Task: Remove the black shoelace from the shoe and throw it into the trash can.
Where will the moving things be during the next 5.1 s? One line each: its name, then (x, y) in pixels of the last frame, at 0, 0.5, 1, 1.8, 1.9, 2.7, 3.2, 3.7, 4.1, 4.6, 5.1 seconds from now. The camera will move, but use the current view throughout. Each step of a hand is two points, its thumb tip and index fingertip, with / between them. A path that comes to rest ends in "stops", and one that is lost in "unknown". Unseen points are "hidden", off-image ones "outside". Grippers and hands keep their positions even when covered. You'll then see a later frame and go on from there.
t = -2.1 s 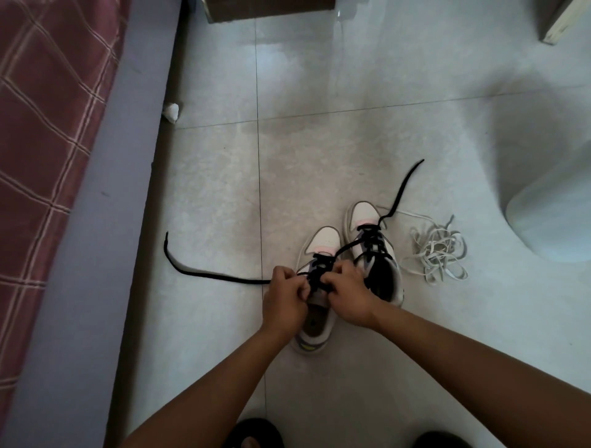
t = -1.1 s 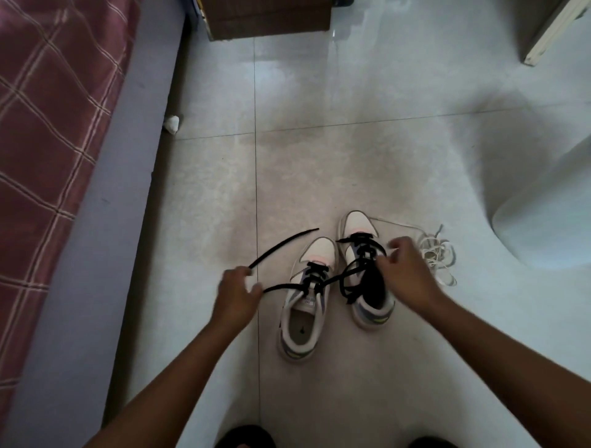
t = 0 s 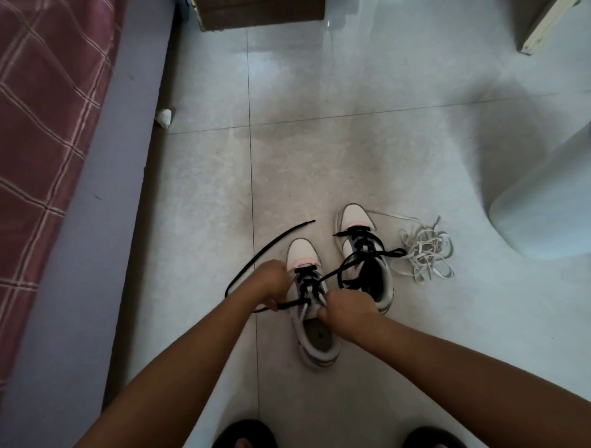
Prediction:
white sneaker with pink and purple trim: (311, 303) (313, 306) (315, 305) (307, 289) (308, 290) (304, 289) (293, 285) (307, 289) (301, 285) (301, 286) (308, 279)
black shoelace: (307, 282) (309, 286) (309, 285) (300, 272) (300, 273) (297, 273) (292, 276) (312, 267) (299, 271) (298, 276) (301, 271)
left hand: (282, 276)/(281, 284) (306, 292)/(296, 305) (298, 287)/(296, 291) (291, 281)/(290, 285) (297, 278)/(299, 284) (292, 276)/(294, 275) (290, 286)/(298, 289) (293, 284)/(297, 288) (288, 277)/(295, 279) (273, 276)/(277, 281) (254, 279)/(255, 294)
right hand: (321, 303)/(330, 302) (322, 305)/(332, 304) (325, 301)/(331, 299) (334, 287)/(329, 276) (321, 282)/(323, 270) (312, 291)/(317, 288) (298, 298)/(295, 289) (370, 186)/(364, 187) (303, 315)/(312, 294) (329, 332)/(333, 306) (321, 298)/(327, 277)

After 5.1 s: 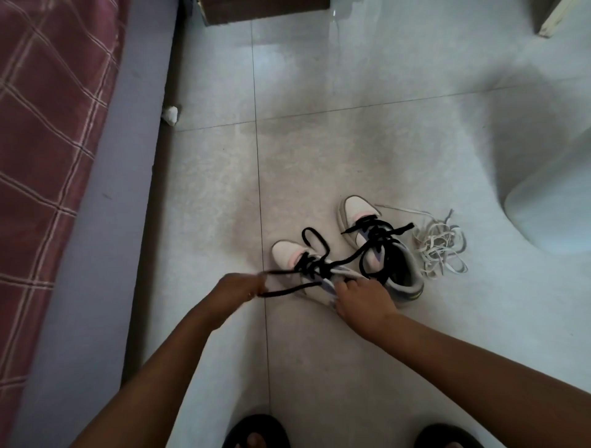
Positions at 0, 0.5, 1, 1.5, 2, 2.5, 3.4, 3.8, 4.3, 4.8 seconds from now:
white sneaker with pink and purple trim: (317, 275) (315, 275) (320, 271) (322, 268) (323, 275) (320, 276) (310, 262) (313, 271) (309, 275) (309, 276)
black shoelace: (309, 268) (300, 269) (295, 272) (279, 273) (321, 252) (322, 254) (300, 247) (309, 257) (307, 257) (312, 260)
left hand: (263, 276)/(264, 291) (232, 270)/(233, 282) (204, 296)/(205, 301) (199, 296)/(200, 299) (300, 285)/(290, 267) (308, 289)/(306, 265) (316, 296)/(298, 283) (300, 293)/(291, 287) (300, 287)/(292, 280) (301, 288)/(295, 279)
right hand: (331, 294)/(336, 273) (330, 288)/(334, 268) (331, 286)/(337, 268) (331, 284)/(337, 264) (325, 276)/(325, 275) (350, 250)/(348, 245) (311, 263)/(318, 275) (345, 263)/(345, 267) (341, 290)/(332, 286) (311, 283)/(321, 272)

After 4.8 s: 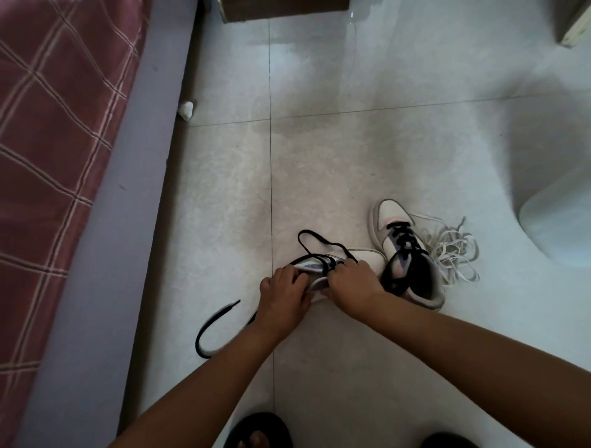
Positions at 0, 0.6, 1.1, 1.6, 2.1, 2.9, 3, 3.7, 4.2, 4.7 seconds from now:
white sneaker with pink and purple trim: (319, 277) (327, 274) (328, 276) (328, 275) (327, 274) (334, 280) (335, 284) (336, 288) (339, 287) (334, 296)
black shoelace: (322, 261) (342, 268) (341, 275) (343, 271) (342, 271) (340, 267) (340, 267) (337, 269) (339, 263) (330, 274)
left hand: (310, 288)/(304, 279) (311, 285)/(306, 278) (312, 284)/(305, 278) (312, 286)/(304, 279) (312, 284)/(305, 277) (337, 303)/(329, 299) (335, 293)/(325, 286) (319, 288)/(324, 269) (326, 292)/(330, 272) (319, 306)/(321, 295)
right hand: (320, 284)/(330, 274) (322, 296)/(333, 287) (343, 332)/(349, 322) (327, 288)/(332, 287) (338, 299)/(334, 289) (332, 283)/(342, 293) (333, 285)/(340, 290) (360, 283)/(350, 267) (360, 298)/(354, 279) (347, 288)/(339, 273)

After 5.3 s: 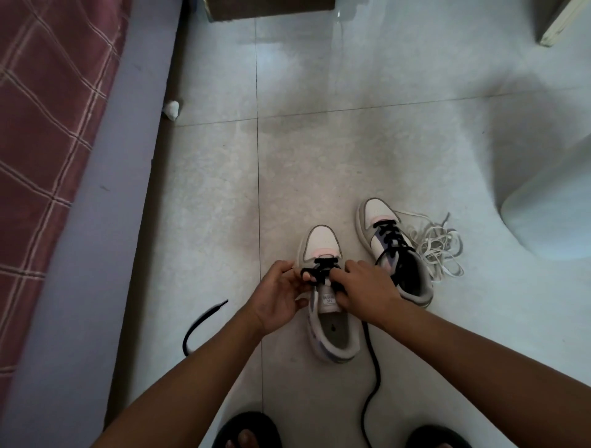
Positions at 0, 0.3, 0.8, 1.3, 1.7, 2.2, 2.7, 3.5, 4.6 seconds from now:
white sneaker with pink and purple trim: (327, 294) (323, 304) (329, 310) (334, 312) (332, 311) (329, 311) (327, 311) (333, 308) (296, 294)
black shoelace: (320, 271) (323, 280) (320, 284) (312, 282) (307, 281) (301, 279) (295, 280) (326, 281) (310, 268)
left hand: (299, 263)/(309, 276) (319, 258)/(318, 281) (296, 257)/(295, 288) (256, 237)/(266, 240) (257, 256)/(250, 255) (244, 275)/(216, 272) (231, 251)/(225, 247) (335, 311)/(322, 296) (276, 290)/(269, 294)
right hand: (335, 287)/(331, 272) (331, 296)/(330, 287) (339, 303)/(333, 292) (339, 304)/(336, 293) (340, 305)/(337, 294) (337, 303)/(335, 294) (336, 304)/(333, 293) (335, 293)/(340, 303) (465, 165)/(474, 178)

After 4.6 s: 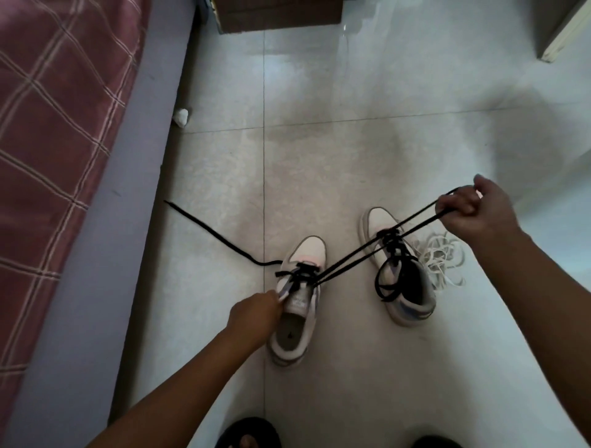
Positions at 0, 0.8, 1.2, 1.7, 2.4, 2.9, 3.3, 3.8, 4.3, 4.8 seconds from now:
white sneaker with pink and purple trim: (299, 300) (306, 304) (317, 310) (318, 311) (318, 308) (322, 289) (325, 282) (328, 281) (322, 276) (329, 280)
black shoelace: (314, 275) (308, 279) (315, 290) (317, 281) (320, 281) (309, 284) (317, 288) (325, 278) (321, 278) (343, 259)
left hand: (279, 296)/(273, 299) (300, 291)/(293, 284) (298, 303)/(299, 279) (317, 287)/(305, 288) (309, 284)/(308, 276) (312, 290)/(322, 299) (303, 310)/(302, 292) (318, 293)/(315, 288) (309, 285)/(303, 282) (311, 303)/(308, 292)
right hand: (467, 177)/(476, 190) (315, 296)/(320, 275) (342, 306)/(330, 287) (322, 291)/(327, 283) (329, 281)/(331, 283) (332, 291)/(339, 276) (354, 284)/(339, 276) (342, 291)/(341, 287) (343, 259)/(340, 268) (379, 185)/(384, 188)

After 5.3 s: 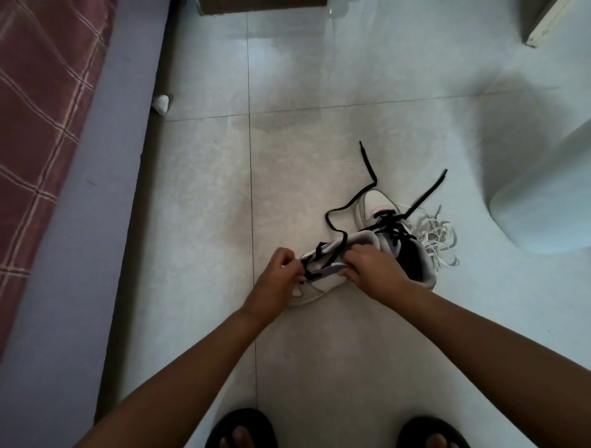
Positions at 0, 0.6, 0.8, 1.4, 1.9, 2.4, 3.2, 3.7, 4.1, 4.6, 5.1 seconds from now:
white sneaker with pink and purple trim: (325, 269) (324, 274) (317, 274) (322, 269) (324, 263) (323, 264) (305, 278) (303, 287) (296, 278) (293, 281) (293, 282)
black shoelace: (317, 260) (318, 261) (301, 272) (303, 264) (317, 250) (287, 258) (293, 254) (304, 259) (308, 267) (280, 252) (280, 256)
left hand: (298, 275)/(300, 275) (293, 304)/(298, 291) (257, 278)/(260, 274) (272, 273)/(274, 279) (301, 286)/(304, 279) (180, 261)/(186, 255) (277, 278)/(275, 276) (292, 283)/(287, 277) (273, 273)/(283, 258) (276, 277)/(272, 274) (287, 287)/(282, 287)
right hand: (339, 266)/(346, 260) (343, 282)/(350, 277) (335, 272)/(340, 267) (334, 268)/(337, 262) (334, 265)/(337, 259) (335, 263)/(339, 256) (301, 295)/(302, 296) (308, 270)/(321, 287) (339, 257)/(352, 258) (310, 279)/(310, 267) (318, 284)/(311, 288)

